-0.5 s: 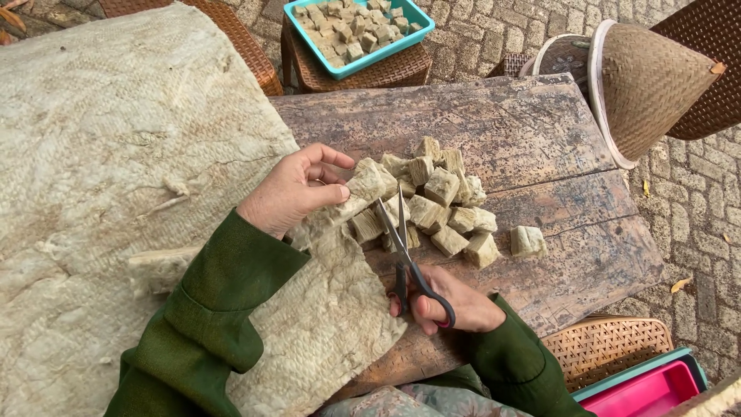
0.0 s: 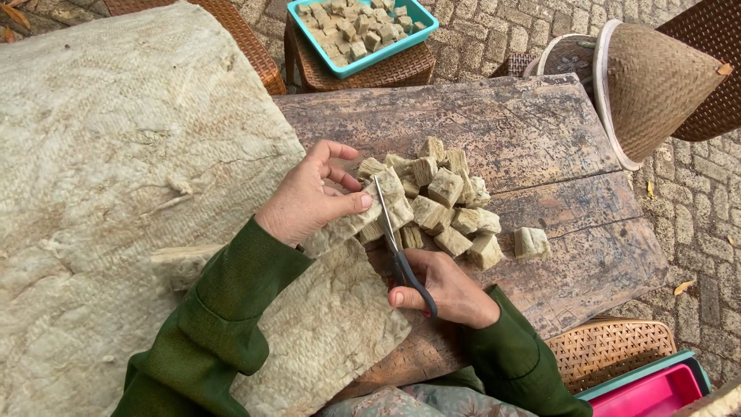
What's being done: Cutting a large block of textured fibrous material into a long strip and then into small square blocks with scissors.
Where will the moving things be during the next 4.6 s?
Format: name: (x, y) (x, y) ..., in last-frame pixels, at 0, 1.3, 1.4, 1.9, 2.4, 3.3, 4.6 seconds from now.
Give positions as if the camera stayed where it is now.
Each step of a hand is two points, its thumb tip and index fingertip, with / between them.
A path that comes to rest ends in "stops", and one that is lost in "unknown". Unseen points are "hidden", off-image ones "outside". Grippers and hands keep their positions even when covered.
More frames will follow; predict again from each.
long beige fibrous strip: (328, 235) (317, 230) (317, 225) (329, 235) (333, 243) (322, 214) (349, 235)
small beige fibrous cube: hidden hidden hidden hidden (403, 207) (392, 159) (392, 159)
left hand: (368, 200)/(355, 160) (349, 206)/(351, 199) (348, 199)/(349, 191) (368, 200)/(364, 181) (369, 216)/(361, 212) (351, 187)/(346, 173) (379, 212)/(369, 177)
right hand: (395, 303)/(400, 289) (406, 295)/(414, 299) (416, 301)/(410, 297) (407, 310)/(404, 296) (399, 299)/(408, 295) (418, 302)/(400, 296) (407, 305)/(408, 292)

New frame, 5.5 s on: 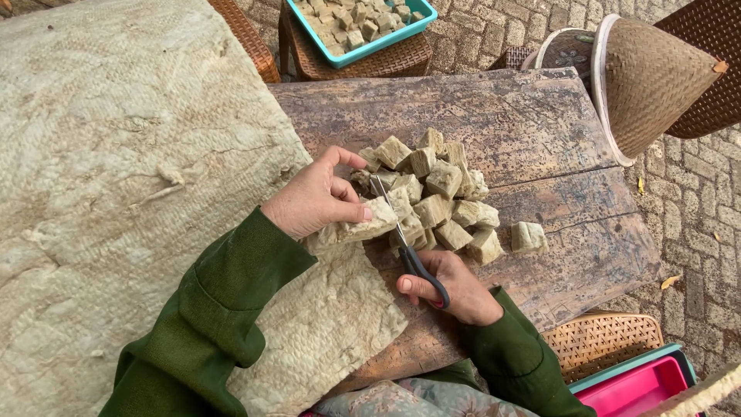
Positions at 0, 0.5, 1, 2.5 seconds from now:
long beige fibrous strip: (338, 232) (332, 205) (337, 202) (344, 218)
left hand: (368, 214)/(362, 168) (357, 180)/(344, 146) (358, 178)/(346, 144) (378, 197)/(371, 161)
right hand: (400, 283)/(408, 288) (432, 299)/(400, 285) (415, 304)/(405, 291) (388, 292)/(410, 269)

